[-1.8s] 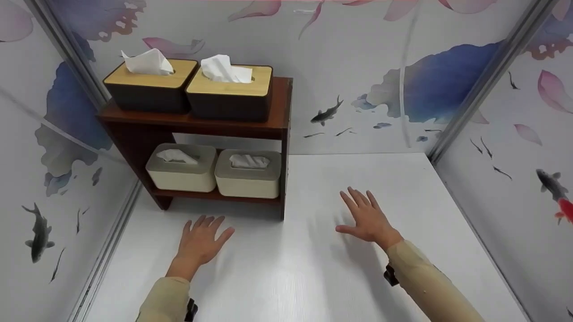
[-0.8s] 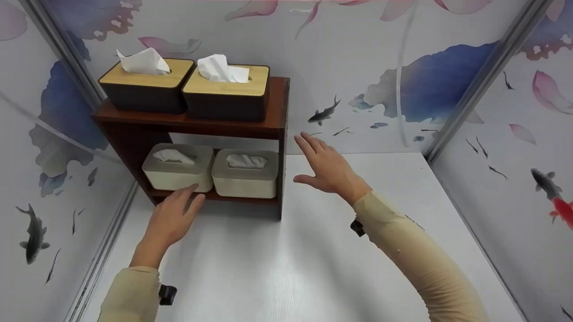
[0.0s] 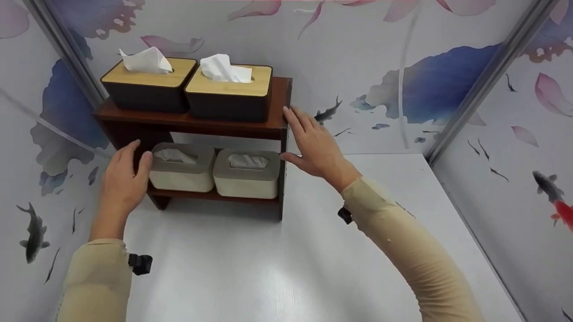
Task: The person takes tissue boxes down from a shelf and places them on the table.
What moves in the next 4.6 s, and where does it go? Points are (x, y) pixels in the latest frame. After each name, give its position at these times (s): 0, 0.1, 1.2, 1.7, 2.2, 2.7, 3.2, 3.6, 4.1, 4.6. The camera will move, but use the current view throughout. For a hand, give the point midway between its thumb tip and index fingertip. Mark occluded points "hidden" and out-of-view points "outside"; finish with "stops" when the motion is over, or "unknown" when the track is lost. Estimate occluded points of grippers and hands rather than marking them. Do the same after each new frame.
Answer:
red-brown wooden shelf: (202, 139) (202, 139) (201, 134) (202, 133) (205, 134) (217, 134) (233, 134) (246, 133) (265, 132) (280, 131)
black tissue box with bamboo lid: (229, 92) (229, 92) (229, 92) (229, 92) (234, 92) (248, 91) (266, 91) (283, 90) (304, 89) (320, 88)
black tissue box with bamboo lid: (150, 84) (150, 84) (150, 84) (150, 84) (153, 84) (166, 85) (183, 86) (198, 86) (218, 86) (236, 86)
left hand: (151, 148) (146, 145) (124, 120) (124, 121) (128, 124) (145, 127) unknown
right hand: (287, 134) (286, 134) (283, 131) (283, 130) (289, 131) (303, 129) (320, 127) (333, 124) (352, 123) (366, 121)

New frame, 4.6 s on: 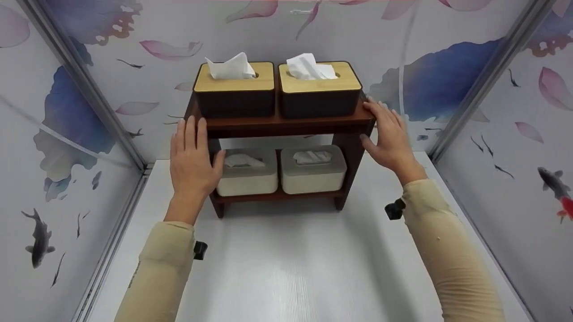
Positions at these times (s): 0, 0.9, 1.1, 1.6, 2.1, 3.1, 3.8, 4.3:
right hand: (366, 121) (367, 120) (364, 115) (346, 88) (323, 71) (306, 71) (310, 82) (309, 87)

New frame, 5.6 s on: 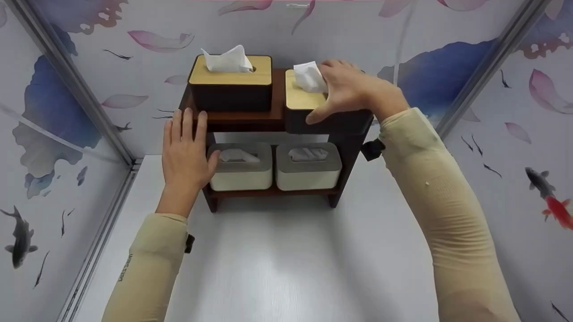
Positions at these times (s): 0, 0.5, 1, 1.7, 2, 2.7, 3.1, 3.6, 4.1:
black tissue box with bamboo lid: (329, 100) (346, 107) (376, 107) (415, 109) (426, 112) (428, 134) (420, 156) (412, 186) (398, 209)
right hand: (315, 100) (331, 108) (360, 110) (398, 107) (410, 109) (415, 127) (409, 150) (402, 179) (389, 205)

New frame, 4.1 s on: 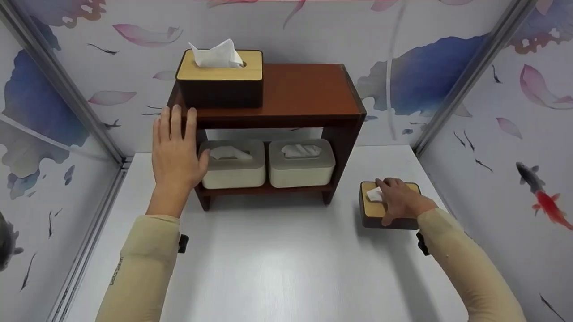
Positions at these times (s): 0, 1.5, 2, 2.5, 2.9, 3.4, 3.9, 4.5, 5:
black tissue box with bamboo lid: (391, 205) (395, 224) stops
right hand: (382, 201) (391, 222) (392, 222) (392, 223) (386, 215) (364, 210) (333, 216) (296, 200) (274, 183)

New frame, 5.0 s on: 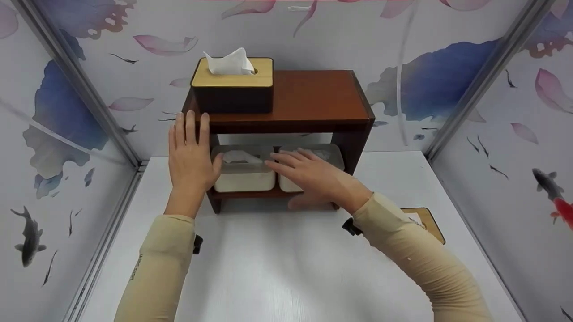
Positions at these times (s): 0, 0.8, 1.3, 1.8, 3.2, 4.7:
black tissue box with bamboo lid: (233, 85) (233, 85) (233, 85) (232, 84) (236, 87) (256, 98)
right hand: (283, 186) (274, 121) (267, 95) (252, 84) (235, 82) (251, 92)

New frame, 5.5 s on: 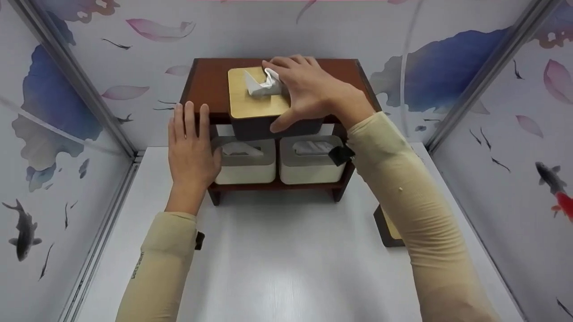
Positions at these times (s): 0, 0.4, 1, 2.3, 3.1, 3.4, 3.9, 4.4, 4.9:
black tissue box with bamboo lid: (277, 102) (286, 113) (288, 144) (295, 204) (319, 224) (331, 224) (344, 225) stops
right hand: (271, 98) (282, 110) (287, 142) (297, 202) (319, 223) (330, 223) (342, 224) (344, 226) (345, 228)

